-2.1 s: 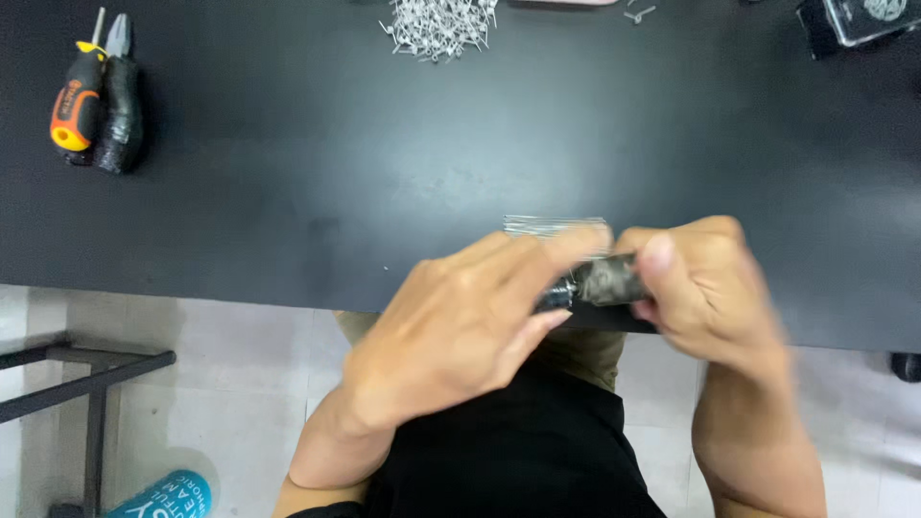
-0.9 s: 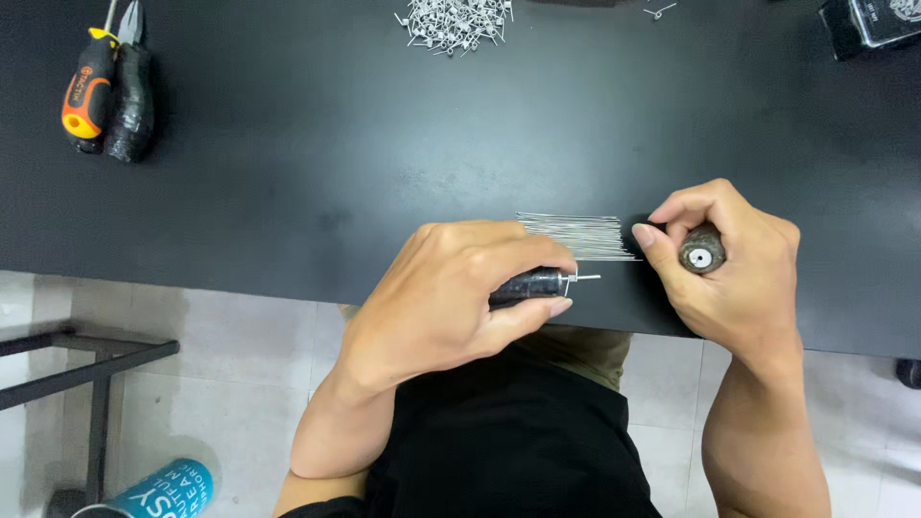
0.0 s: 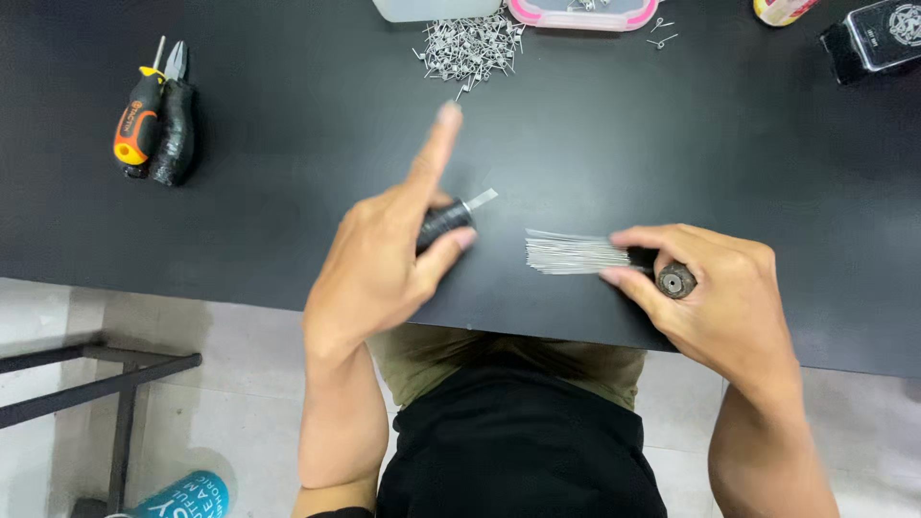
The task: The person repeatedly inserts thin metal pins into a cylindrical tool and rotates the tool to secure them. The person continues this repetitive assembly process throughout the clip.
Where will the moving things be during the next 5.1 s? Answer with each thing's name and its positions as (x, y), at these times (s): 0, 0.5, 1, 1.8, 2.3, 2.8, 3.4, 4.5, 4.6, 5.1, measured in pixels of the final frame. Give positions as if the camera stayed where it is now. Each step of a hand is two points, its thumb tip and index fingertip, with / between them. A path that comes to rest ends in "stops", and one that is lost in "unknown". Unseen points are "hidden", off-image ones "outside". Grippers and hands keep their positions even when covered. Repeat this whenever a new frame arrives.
black taped tool with metal rod: (443, 224) (485, 281) (519, 342) (523, 345) (524, 346) (536, 313) (546, 316) (578, 324) (579, 324) (572, 313)
brown cylindrical winding tool: (676, 278) (751, 274) (728, 312) (717, 304) (717, 305) (648, 320) (631, 320) (633, 311) (632, 313) (625, 296)
thin metal pin: hidden (634, 250) (597, 347) (595, 338) (594, 339) (597, 269) (592, 264) (599, 357) (611, 357) (584, 312)
left hand: (466, 237)/(447, 114) (523, 305)/(548, 251) (544, 375)/(601, 320) (554, 382)/(596, 346) (555, 383)/(592, 349) (576, 347)/(593, 288) (579, 338)/(592, 287) (582, 340)/(601, 290) (584, 337)/(627, 246) (561, 325)/(597, 282)
right hand: (605, 270)/(627, 256) (661, 244)/(668, 250) (634, 312)/(637, 313) (630, 302)/(631, 305) (629, 302)/(631, 306) (633, 349)/(671, 302) (621, 344)/(655, 318) (627, 358)/(644, 281) (633, 337)/(622, 293) (671, 264)/(633, 326)

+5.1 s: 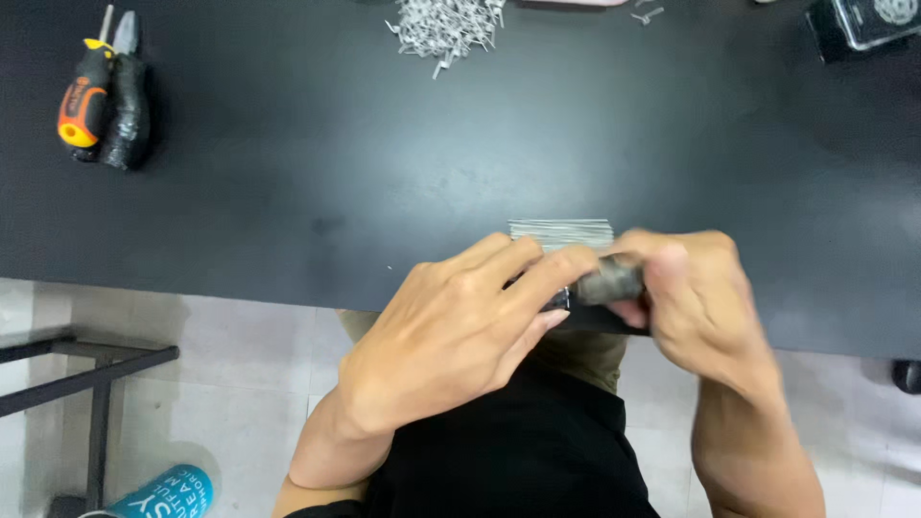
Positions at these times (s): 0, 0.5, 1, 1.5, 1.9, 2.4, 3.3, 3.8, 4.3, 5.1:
black taped tool with metal rod: (557, 299) (553, 304) (534, 300) (515, 290) (474, 251) (428, 220) (459, 238) (484, 289) (506, 338) (525, 294)
brown cylindrical winding tool: (610, 281) (613, 292) (626, 289) (692, 257) (686, 258) (668, 262) (674, 258) (771, 280) (707, 292) (649, 296)
thin metal pin: (568, 298) (576, 307) (571, 294) (558, 283) (513, 244) hidden hidden hidden hidden hidden
thin metal pin: hidden hidden hidden hidden hidden hidden hidden (619, 298) (575, 340) (590, 236)
left hand: (545, 312)/(582, 267) (558, 319)/(559, 283) (559, 338)/(581, 238) (545, 300)/(547, 275) (499, 261)/(506, 236) (461, 237)/(460, 119) (495, 261)/(526, 196) (521, 322)/(563, 268) (535, 379)/(596, 321) (571, 337)/(583, 262)
right hand: (658, 247)/(618, 311) (597, 336)/(604, 266) (611, 324)/(622, 262) (639, 223)/(653, 229) (638, 226)/(642, 236) (604, 244)/(607, 237) (612, 231)/(610, 236) (660, 270)/(673, 272) (618, 293)/(618, 302) (648, 318)/(669, 280)

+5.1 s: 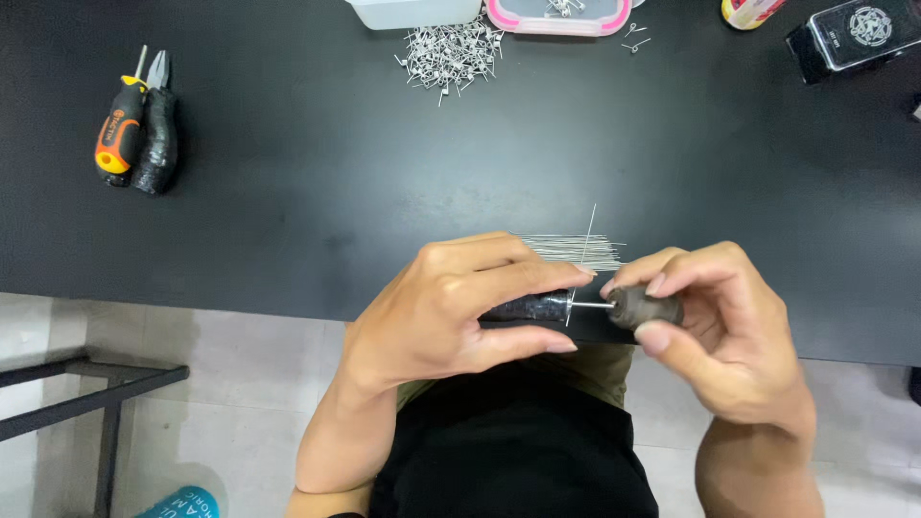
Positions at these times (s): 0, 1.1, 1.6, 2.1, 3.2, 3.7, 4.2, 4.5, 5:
black taped tool with metal rod: (527, 307) (557, 327) (558, 314) (566, 313) (553, 312) (528, 310) (481, 268) (410, 203) (458, 255)
brown cylindrical winding tool: (645, 308) (624, 324) (624, 310) (620, 302) (613, 302) (689, 262) (676, 271) (663, 276) (676, 275)
thin metal pin: (586, 252) (586, 324) (584, 327) (582, 330) (574, 307) (570, 305) (515, 262) hidden hidden
left hand: (571, 347)/(579, 275) (577, 346)/(583, 290) (567, 322)/(602, 295) (566, 325)/(595, 272) (563, 332)/(585, 233) (558, 326)/(572, 270) (507, 278)/(514, 252) (429, 216)/(402, 95) (493, 269)/(507, 201)
right hand: (645, 329)/(664, 293) (637, 331)/(636, 307) (675, 281)/(650, 349) (618, 333)/(620, 284) (615, 325)/(613, 303) (634, 237)/(653, 231) (622, 247)/(628, 236) (595, 277)/(610, 232) (614, 248)/(611, 252)

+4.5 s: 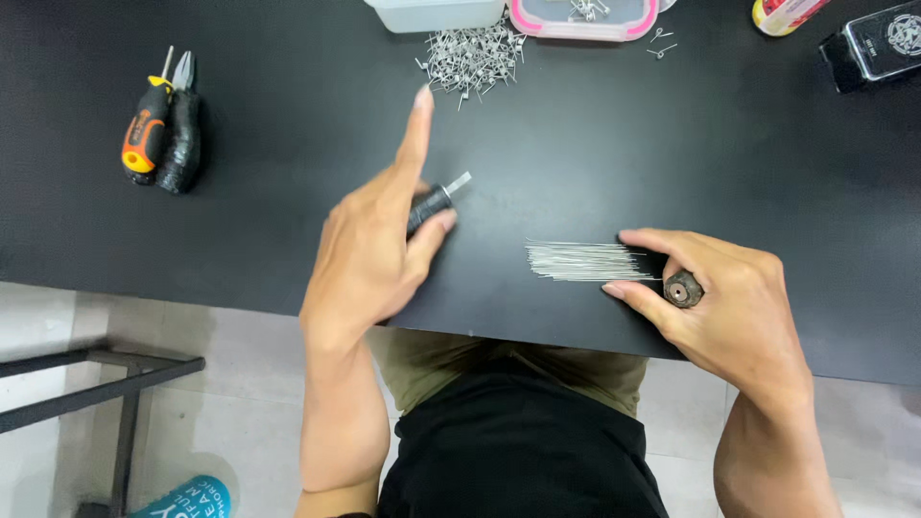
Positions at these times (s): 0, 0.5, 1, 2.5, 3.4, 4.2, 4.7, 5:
black taped tool with metal rod: (427, 207) (474, 261) (528, 349) (531, 306) (547, 313) (582, 329) (579, 318) (576, 313)
brown cylindrical winding tool: (682, 288) (697, 287) (742, 328) (665, 290) (635, 315) (647, 321) (635, 301) (630, 296)
thin metal pin: hidden hidden (604, 372) (600, 255) (595, 255) (595, 306) (595, 339) (588, 313)
left hand: (446, 220)/(423, 100) (509, 276)/(525, 209) (553, 382)/(612, 327) (578, 357)/(593, 280) (586, 333)/(596, 284) (588, 328)/(652, 281) (581, 327)/(600, 283) (566, 323)/(603, 280)
right hand: (612, 286)/(629, 241) (632, 257)/(629, 261) (653, 341)/(653, 337) (683, 305)/(691, 281) (629, 339)/(663, 314) (701, 298)/(679, 353) (682, 321)/(617, 246) (680, 270)/(653, 333)

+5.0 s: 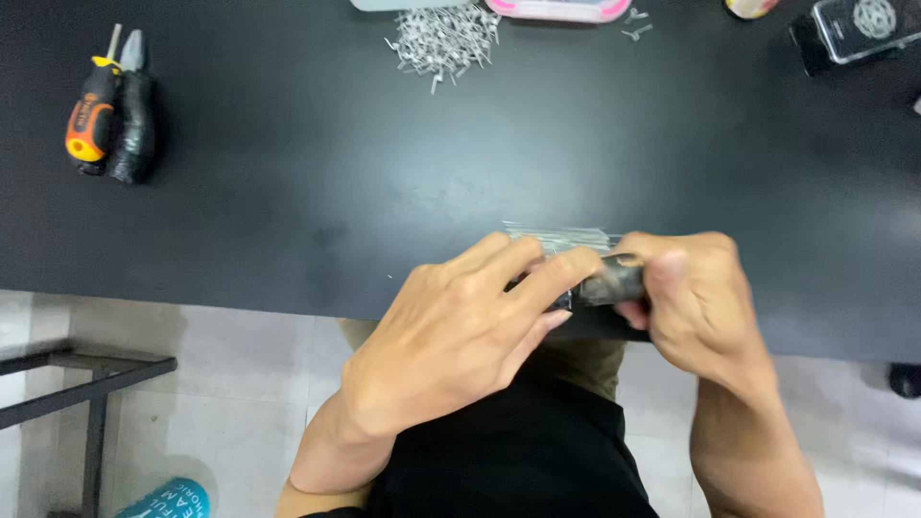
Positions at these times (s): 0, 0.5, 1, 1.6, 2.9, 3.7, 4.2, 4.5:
black taped tool with metal rod: (558, 299) (552, 301) (536, 310) (513, 291) (362, 208) (462, 249) (467, 250) (508, 265)
brown cylindrical winding tool: (612, 281) (612, 286) (635, 302) (699, 255) (639, 265) (609, 310) (611, 297) (638, 286)
thin metal pin: (570, 299) (574, 304) (572, 305) (555, 283) hidden hidden hidden hidden
left hand: (548, 310)/(585, 265) (558, 316)/(567, 270) (564, 350)/(579, 216) (544, 303)/(548, 274) (392, 199)/(382, 196) (472, 245)/(494, 245) (486, 249)/(506, 249) (537, 276)/(547, 271)
right hand: (661, 253)/(635, 317) (607, 342)/(608, 265) (626, 331)/(640, 269) (647, 226)/(662, 229) (580, 243)/(595, 234) (578, 295)/(624, 184) (577, 278)/(617, 172) (608, 247)/(599, 214)

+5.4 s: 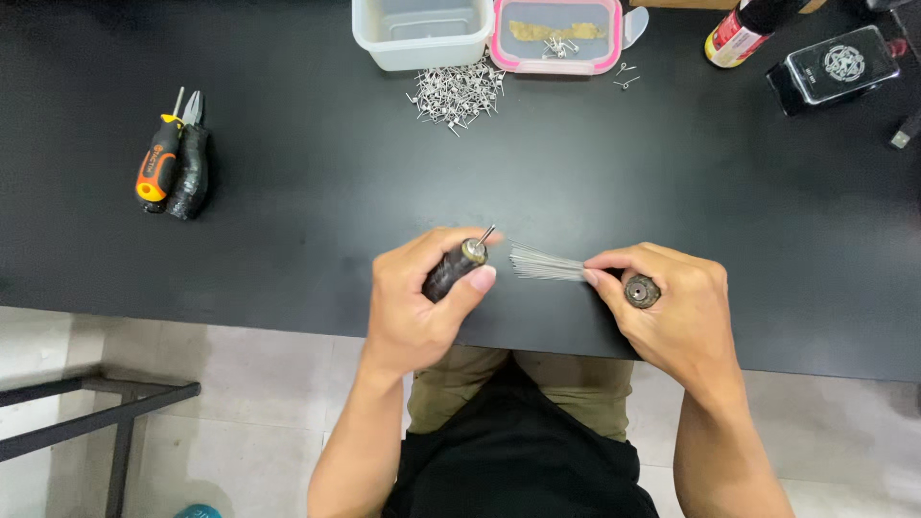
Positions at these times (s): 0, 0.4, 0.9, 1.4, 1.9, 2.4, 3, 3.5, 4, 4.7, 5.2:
black taped tool with metal rod: (455, 269) (458, 289) (454, 282) (513, 347) (520, 356) (522, 359) (532, 328) (541, 329) (577, 352) (574, 328) (560, 330)
brown cylindrical winding tool: (640, 291) (685, 288) (700, 277) (704, 314) (695, 318) (689, 320) (642, 334) (623, 329) (629, 339) (622, 313) (613, 313)
thin metal pin: hidden hidden (598, 268) (584, 349) (585, 352) (586, 354) (587, 281) (580, 278) (606, 394) (585, 328) (582, 341)
left hand: (488, 269)/(492, 242) (500, 304)/(508, 272) (493, 297)/(508, 262) (541, 382)/(594, 330) (548, 393)/(585, 359) (548, 393)/(584, 364) (575, 359)/(583, 303) (573, 347)/(582, 301) (584, 361)/(605, 315) (566, 336)/(602, 300) (565, 342)/(571, 303)
right hand: (593, 268)/(591, 272) (615, 269)/(616, 276) (626, 264)/(627, 273) (621, 310)/(622, 316) (615, 316)/(615, 322) (613, 322)/(612, 324) (619, 363)/(660, 318) (618, 352)/(653, 324) (675, 319)/(645, 359) (661, 286)/(653, 353) (631, 368)/(623, 275)

